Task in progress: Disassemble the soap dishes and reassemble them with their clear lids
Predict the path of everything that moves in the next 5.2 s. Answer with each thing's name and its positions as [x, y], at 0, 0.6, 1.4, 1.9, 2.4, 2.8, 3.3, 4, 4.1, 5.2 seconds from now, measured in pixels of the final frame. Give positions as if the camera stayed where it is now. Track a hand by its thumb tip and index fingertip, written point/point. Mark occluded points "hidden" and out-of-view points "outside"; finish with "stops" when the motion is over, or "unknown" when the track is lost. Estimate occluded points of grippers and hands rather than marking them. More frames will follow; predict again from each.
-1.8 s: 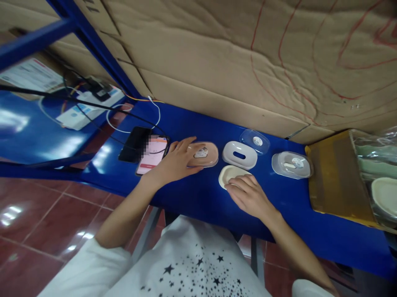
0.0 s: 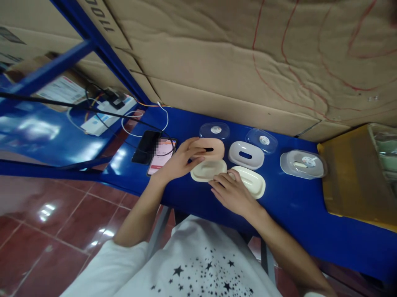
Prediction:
gray slotted soap tray: [302, 165] [302, 165] [302, 165] [302, 165] [302, 165] [286, 180] [288, 189] [287, 167] [286, 165] [285, 164]
clear lid with sticker: [305, 163] [305, 163] [295, 155] [283, 149] [282, 143] stops
left hand: [203, 159]/[207, 151] [207, 165]/[212, 155] [209, 161]/[213, 148] [217, 135]/[218, 135] [217, 146]/[218, 136] [211, 152]/[215, 144] [210, 154]/[214, 146] [211, 155]/[215, 148] [211, 154]/[215, 148] [214, 165]/[217, 154]
right hand: [213, 188]/[210, 185] [260, 165]/[253, 156] [288, 166]/[289, 149] [281, 154]/[276, 141] [287, 149]/[282, 141] [284, 196]/[282, 180] [292, 205]/[286, 193] [287, 180]/[282, 174] [284, 177]/[279, 171] [280, 185]/[266, 170]

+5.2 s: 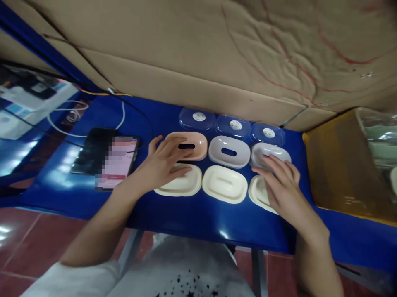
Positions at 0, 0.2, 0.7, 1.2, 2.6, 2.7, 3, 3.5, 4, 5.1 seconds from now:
peach slotted soap tray: [187, 146] [187, 146] [185, 149] [181, 145] [190, 167] stops
clear lid with sticker: [197, 119] [197, 119] [197, 119] [197, 119] [197, 119] [197, 119] [197, 119] [197, 124] [190, 159] [188, 163]
left hand: [189, 167]/[193, 153] [187, 166]/[194, 152] [183, 160]/[191, 139] [179, 161]/[177, 136] [180, 181]/[190, 158] [181, 181]/[190, 157] [185, 183]/[192, 155] [198, 137]/[199, 113] [194, 171]/[193, 144] [189, 181]/[191, 154]
right hand: [267, 183]/[250, 168] [258, 186]/[242, 175] [209, 200]/[198, 196] [194, 190]/[195, 188] [204, 180]/[192, 175] [204, 180]/[192, 173] [201, 181]/[190, 173] [202, 181]/[194, 174] [201, 180]/[196, 161] [203, 180]/[194, 163]

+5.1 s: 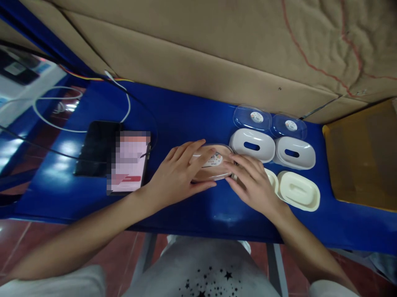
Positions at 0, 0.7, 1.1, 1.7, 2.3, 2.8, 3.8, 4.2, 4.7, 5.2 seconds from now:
peach slotted soap tray: [212, 163] [211, 163] [212, 162] [213, 164] [214, 162] [212, 160] [216, 156] [212, 145] [200, 121] [200, 121]
clear lid with sticker: [213, 161] [212, 161] [213, 159] [213, 161] [215, 159] [213, 158] [217, 155] [211, 142] [200, 117] [200, 117]
cream soap dish base: [269, 181] [269, 181] [269, 181] [269, 181] [269, 181] [269, 181] [269, 181] [269, 181] [255, 184] [238, 171]
left hand: [213, 180]/[214, 151] [208, 182]/[214, 153] [210, 182]/[218, 153] [204, 185]/[218, 153] [206, 183]/[220, 153] [202, 178]/[213, 152] [204, 173]/[212, 151] [198, 158]/[204, 139] [233, 184]/[244, 165] [223, 179]/[232, 160]
right hand: [228, 179]/[221, 161] [230, 175]/[216, 162] [229, 176]/[218, 162] [228, 179]/[219, 166] [232, 176]/[218, 164] [231, 175]/[222, 161] [233, 173]/[224, 159] [241, 168]/[236, 149] [269, 166]/[266, 154] [271, 162]/[266, 157]

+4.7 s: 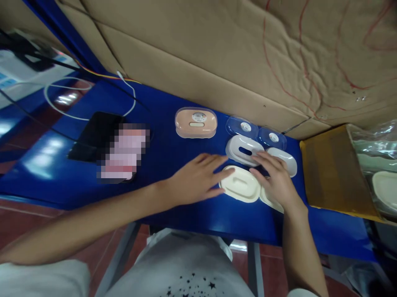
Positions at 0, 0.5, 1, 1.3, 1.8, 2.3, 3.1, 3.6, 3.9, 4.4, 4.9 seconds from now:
gray slotted soap tray: [245, 151] [247, 150] [246, 149] [241, 154] [228, 170] [226, 169] [220, 171] stops
clear lid with sticker: [243, 128] [243, 128] [243, 128] [243, 128] [243, 128] [243, 128] [244, 145] [222, 169] stops
cream soap dish base: [239, 184] [228, 172] [227, 172] [226, 173] hidden hidden hidden hidden hidden hidden hidden
left hand: [220, 181]/[231, 165] [212, 178]/[221, 161] [213, 179]/[221, 159] [213, 182]/[224, 158] [213, 178]/[221, 165] [210, 175]/[218, 168] [206, 180]/[218, 160] [210, 183]/[224, 152] [210, 184]/[224, 156] [209, 185]/[223, 155] [210, 182]/[221, 154]
right hand: [253, 169]/[251, 159] [255, 166]/[251, 161] [253, 166]/[250, 162] [251, 173]/[247, 164] [233, 192]/[228, 183] [234, 188]/[230, 177] [240, 156]/[247, 133] [224, 188]/[223, 161] [223, 187]/[218, 164] [220, 186]/[216, 166] [221, 184]/[220, 160]

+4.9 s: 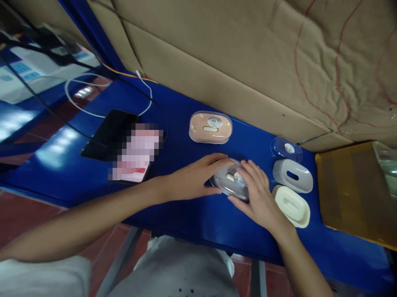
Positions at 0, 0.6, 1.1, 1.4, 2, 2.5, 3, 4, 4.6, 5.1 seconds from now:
gray slotted soap tray: [232, 179] [243, 146] stops
gray slotted soap tray: [293, 176] [293, 176] [293, 176] [293, 176] [290, 172] [261, 180] [239, 183] [241, 182] [239, 177] [244, 179]
clear lid with sticker: [234, 177] [245, 144] stops
clear lid with sticker: [287, 149] [287, 149] [287, 149] [287, 149] [287, 149] [287, 149] [287, 149] [284, 161] [241, 175] [246, 177]
cream soap dish base: [292, 206] [292, 206] [285, 198] [261, 185] [246, 189] [242, 188] hidden hidden hidden hidden
left hand: [221, 191]/[235, 163] [223, 184]/[235, 172] [224, 191]/[234, 186] [222, 200]/[237, 191] [220, 201]/[233, 187] [221, 195]/[238, 177] [222, 198]/[234, 176] [226, 190]/[235, 171] [225, 186]/[233, 162] [224, 187]/[233, 164]
right hand: [232, 194]/[234, 169] [270, 179]/[270, 163] [266, 201]/[264, 185] [271, 191]/[270, 171] [281, 186]/[292, 165] [259, 198]/[265, 167] [237, 203]/[242, 171] [280, 174]/[290, 158] [242, 196]/[249, 167] [248, 197]/[252, 171]

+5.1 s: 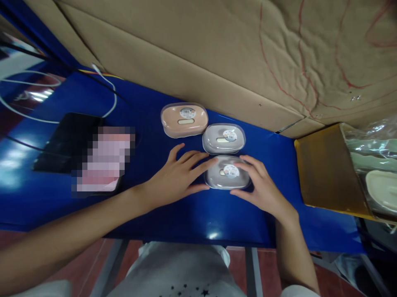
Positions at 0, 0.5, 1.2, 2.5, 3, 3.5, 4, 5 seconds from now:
peach slotted soap tray: [184, 120] [184, 120] [182, 133] [191, 158] [186, 163] [186, 170] [196, 141] [185, 137]
gray slotted soap tray: [224, 139] [224, 139] [221, 158] [223, 181] [223, 179] [227, 177] stops
gray slotted soap tray: [226, 173] [261, 163] [263, 162] [266, 165] stops
clear lid with sticker: [185, 116] [185, 116] [183, 129] hidden [193, 115] stops
clear lid with sticker: [225, 137] [227, 137] [224, 156] [226, 181] [227, 180] [230, 178] [234, 179] [232, 132]
clear lid with sticker: [228, 171] [263, 161] [265, 161] [268, 162] stops
left hand: [208, 183]/[215, 159] [213, 163]/[224, 144] [212, 167]/[218, 142] unknown
right hand: [233, 190]/[234, 164] [266, 177]/[271, 158] [256, 170]/[254, 160] [223, 198]/[223, 169] [224, 196]/[225, 167] [226, 194]/[228, 165] [233, 192]/[236, 165] [229, 191]/[227, 171]

